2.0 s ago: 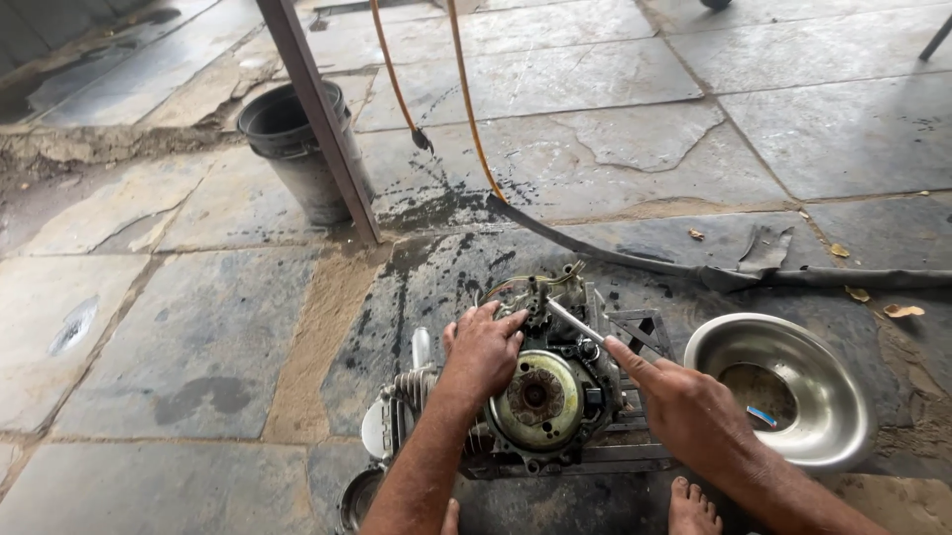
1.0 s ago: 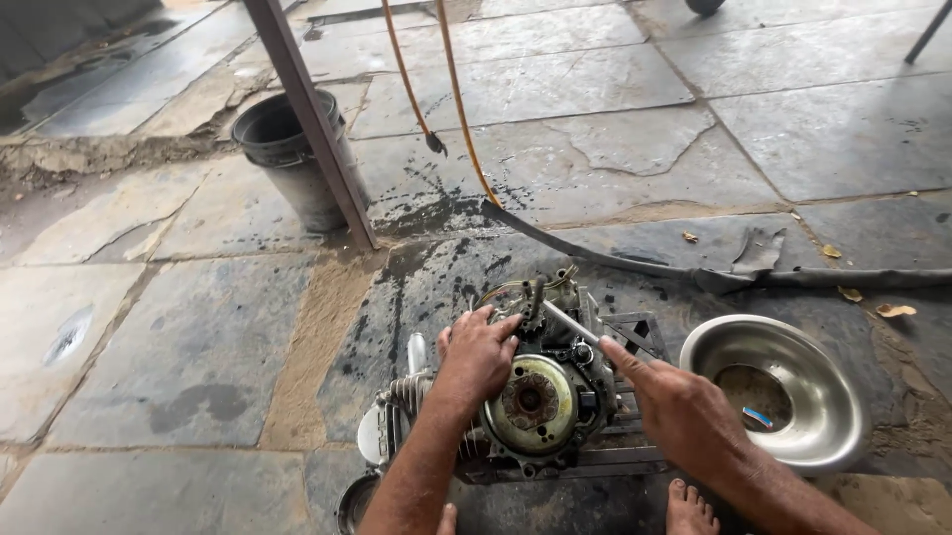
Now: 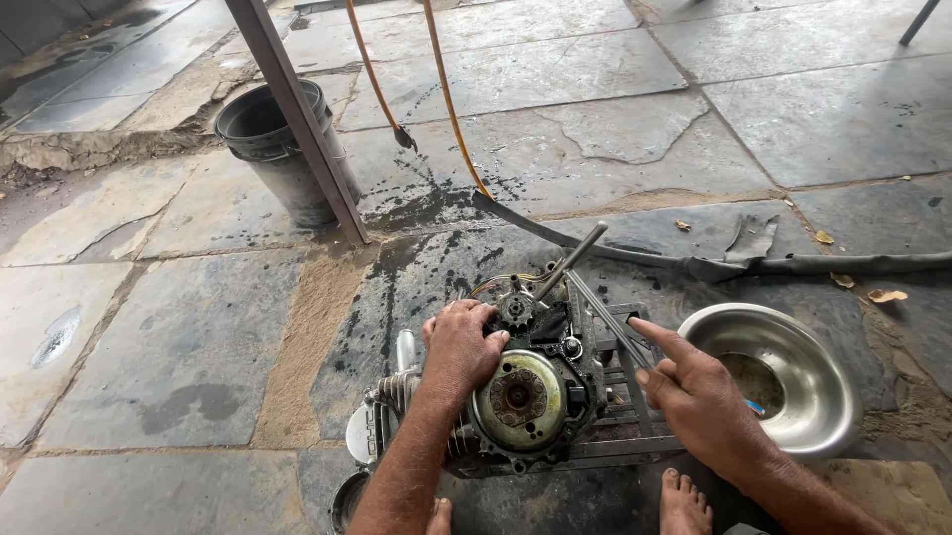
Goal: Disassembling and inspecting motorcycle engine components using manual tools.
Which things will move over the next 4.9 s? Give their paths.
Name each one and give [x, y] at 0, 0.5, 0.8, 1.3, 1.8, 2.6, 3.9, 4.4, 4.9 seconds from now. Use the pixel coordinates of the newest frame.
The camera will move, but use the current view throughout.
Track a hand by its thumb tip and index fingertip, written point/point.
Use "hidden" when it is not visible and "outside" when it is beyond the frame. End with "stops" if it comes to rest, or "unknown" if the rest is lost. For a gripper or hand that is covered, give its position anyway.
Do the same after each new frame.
metal T-handle socket wrench: [613, 320] [616, 305] [622, 297] [605, 310] [606, 323] [616, 303] [623, 301] [623, 297] [609, 314]
right hand: [633, 370]/[636, 317] [639, 357]/[632, 315] [643, 354]/[634, 314] [639, 358]/[627, 320] [641, 358]/[630, 321] [646, 355]/[632, 318] [648, 346]/[634, 312] [657, 343]/[643, 309] [648, 351]/[631, 318]

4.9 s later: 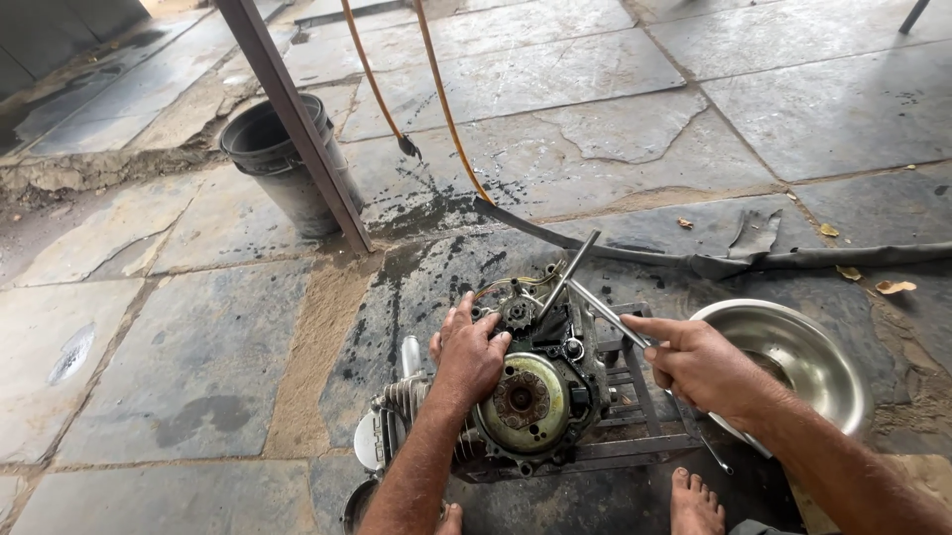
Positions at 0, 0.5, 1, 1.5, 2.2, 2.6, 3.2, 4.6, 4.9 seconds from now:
metal T-handle socket wrench: [608, 315] [615, 309] [621, 296] [575, 310] [560, 326] [563, 320] [568, 318] [567, 324] [569, 316]
right hand: [648, 350]/[631, 318] [649, 344]/[636, 314] [645, 345]/[637, 306] [622, 361]/[605, 313] [623, 377]/[590, 334] [622, 375]/[592, 328] stops

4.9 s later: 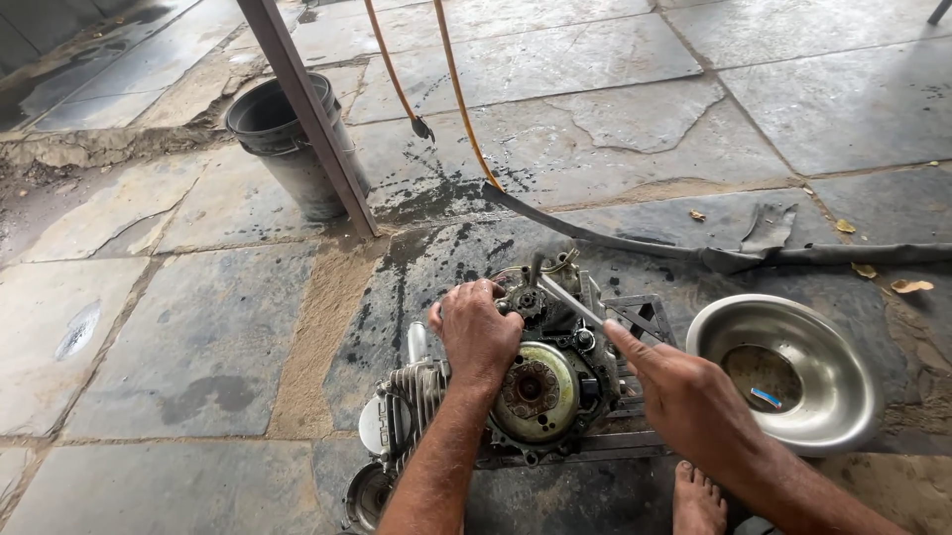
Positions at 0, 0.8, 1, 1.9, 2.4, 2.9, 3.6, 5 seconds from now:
metal T-handle socket wrench: [580, 309] [582, 303] [610, 295] [636, 282] [641, 286] [635, 289] [635, 294] [634, 297]
left hand: [502, 322]/[497, 298] [505, 325]/[483, 291] [509, 316]/[487, 289] [506, 322]/[501, 281] stops
right hand: [633, 370]/[608, 321] [623, 355]/[615, 309] [631, 342]/[632, 313] [655, 338]/[645, 315] [660, 341]/[651, 319] [657, 348]/[649, 324] stops

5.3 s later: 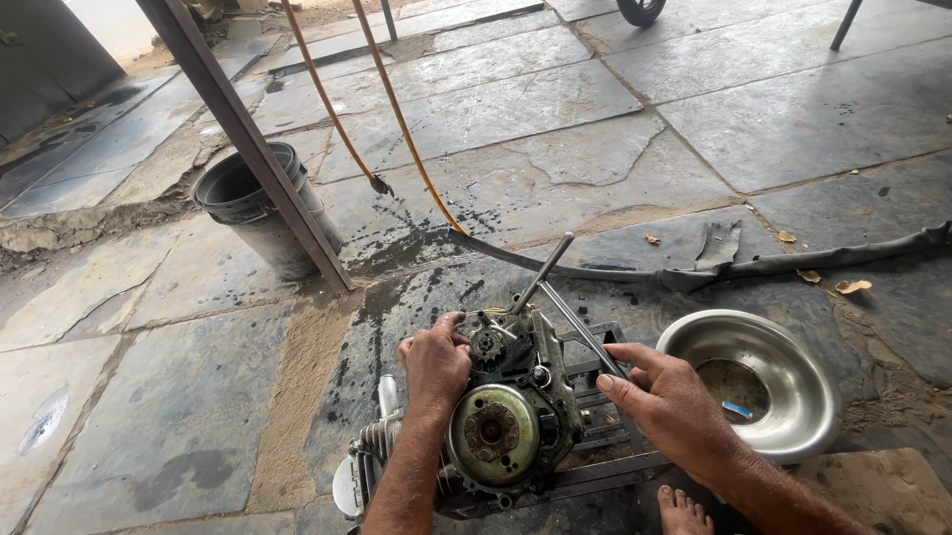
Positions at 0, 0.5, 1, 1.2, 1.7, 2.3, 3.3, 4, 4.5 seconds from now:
metal T-handle socket wrench: [579, 325] [577, 325] [578, 332] [577, 333] [563, 341] [566, 333] [569, 333] [564, 349] [579, 318]
left hand: [463, 346]/[463, 317] [467, 346]/[464, 317] [468, 350]/[467, 323] [479, 355]/[469, 326] [491, 357]/[476, 345] [487, 351]/[479, 346] [490, 356]/[476, 345] [492, 362]/[477, 342] [492, 364]/[477, 344]
right hand: [598, 378]/[601, 353] [597, 378]/[601, 355] [597, 383]/[598, 357] [595, 380]/[598, 359] [577, 386]/[582, 347] [589, 386]/[579, 343] [595, 385]/[581, 340] [597, 388]/[581, 347] [599, 374]/[592, 331]

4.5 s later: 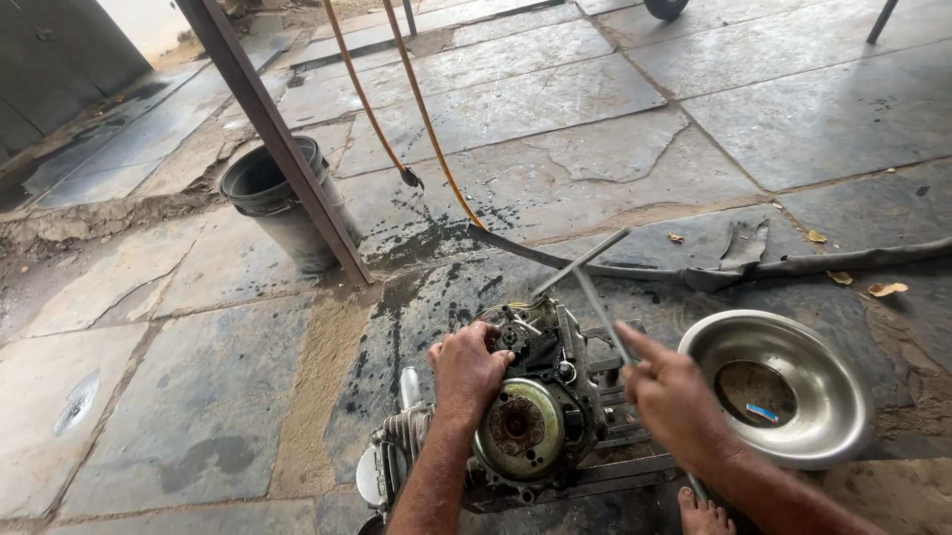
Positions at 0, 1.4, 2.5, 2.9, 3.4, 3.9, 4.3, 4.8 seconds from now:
metal T-handle socket wrench: [602, 314] [587, 350] [608, 353] [599, 355] [571, 368] [564, 378] [556, 382] [569, 385]
left hand: [513, 358]/[497, 337] [516, 355]/[498, 324] [516, 356]/[497, 326] [516, 358]/[498, 326] [517, 359]/[498, 326] [517, 359]/[500, 327] [512, 357]/[496, 326] [477, 353]/[485, 322]
right hand: [622, 370]/[616, 327] [611, 399]/[609, 357] [603, 414]/[614, 370] [595, 419]/[606, 377] [580, 426]/[592, 386] [554, 438]/[563, 409] [534, 455]/[554, 416] [545, 463]/[571, 418]

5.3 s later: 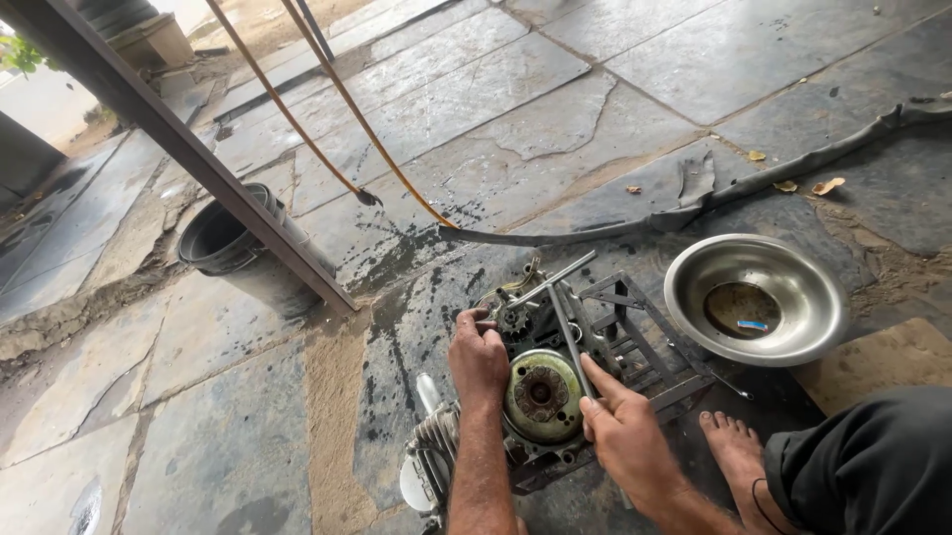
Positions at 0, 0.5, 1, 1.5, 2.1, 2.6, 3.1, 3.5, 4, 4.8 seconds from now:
metal T-handle socket wrench: [568, 339] [599, 310] [585, 324] [583, 324] [584, 324] [602, 291] [580, 326] [585, 322] [589, 329] [578, 332]
right hand: [588, 399]/[595, 354] [611, 387]/[611, 339] [614, 377]/[608, 333] [623, 373]/[615, 330] [622, 376]/[612, 337] [630, 365]/[622, 322] [608, 382]/[603, 336] [609, 384]/[608, 336] [607, 391]/[609, 339] [607, 389]/[608, 344]

